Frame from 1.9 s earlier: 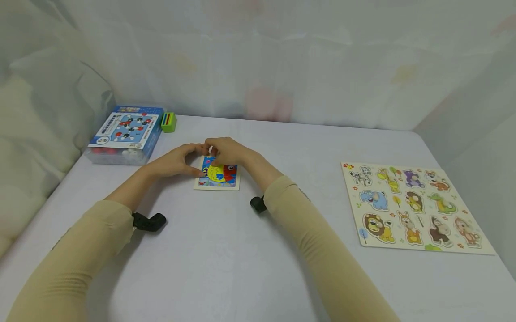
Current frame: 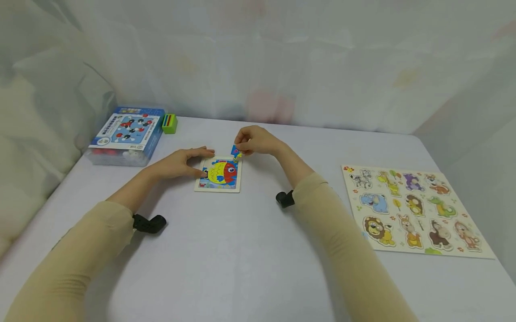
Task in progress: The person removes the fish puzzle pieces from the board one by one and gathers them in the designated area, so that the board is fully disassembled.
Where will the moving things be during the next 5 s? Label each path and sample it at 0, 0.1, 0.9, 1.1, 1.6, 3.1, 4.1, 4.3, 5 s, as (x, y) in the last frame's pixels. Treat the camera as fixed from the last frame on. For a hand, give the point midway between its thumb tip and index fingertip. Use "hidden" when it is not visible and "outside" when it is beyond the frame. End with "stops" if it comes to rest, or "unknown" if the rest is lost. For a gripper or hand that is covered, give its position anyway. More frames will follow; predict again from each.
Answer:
blue corner puzzle piece: (236, 152) (240, 152) (259, 165) (258, 166) stops
right hand: (230, 147) (235, 147) (253, 160) (252, 162) (251, 163) (228, 157) (211, 164) stops

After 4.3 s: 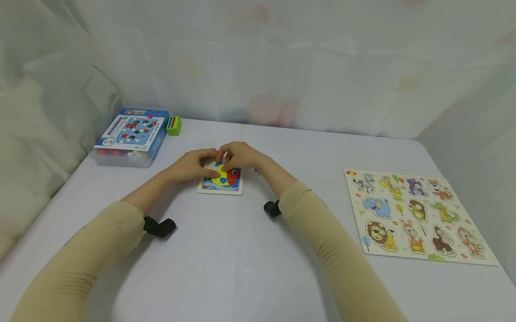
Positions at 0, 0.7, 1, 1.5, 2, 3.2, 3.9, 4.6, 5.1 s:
yellow and blue puzzle piece: (221, 166) (221, 166) (221, 166) (221, 165) (222, 164) (222, 164) (241, 156) (271, 162) (277, 166)
right hand: (213, 166) (213, 167) (213, 167) (214, 164) (216, 162) (216, 159) (236, 151) (265, 157) (271, 162)

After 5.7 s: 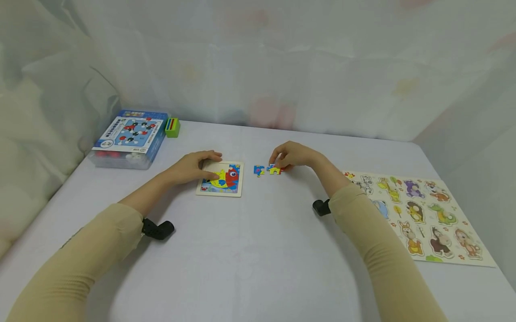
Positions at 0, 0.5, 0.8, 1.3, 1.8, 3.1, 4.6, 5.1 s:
right hand: (268, 165) (267, 165) (267, 165) (267, 166) (266, 163) (225, 169) stops

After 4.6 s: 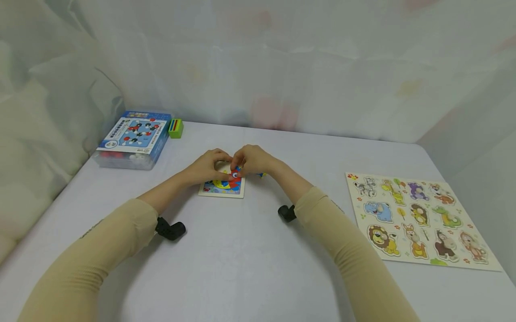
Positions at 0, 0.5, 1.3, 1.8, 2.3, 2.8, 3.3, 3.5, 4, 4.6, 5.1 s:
red and blue fish-eye puzzle piece: (236, 173) (236, 172) (236, 170) (238, 168) (261, 157) (285, 159) (293, 168) (294, 171) stops
right hand: (229, 173) (228, 172) (228, 167) (230, 161) (253, 152) (278, 154) (287, 164) (287, 166) stops

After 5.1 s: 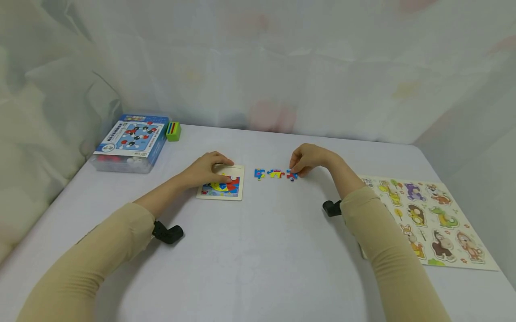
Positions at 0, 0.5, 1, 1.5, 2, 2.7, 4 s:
left hand: (227, 173) (220, 167) (206, 170) (205, 173) stops
right hand: (287, 171) (281, 162) (258, 161) (233, 166) (214, 174) (208, 180) (209, 181)

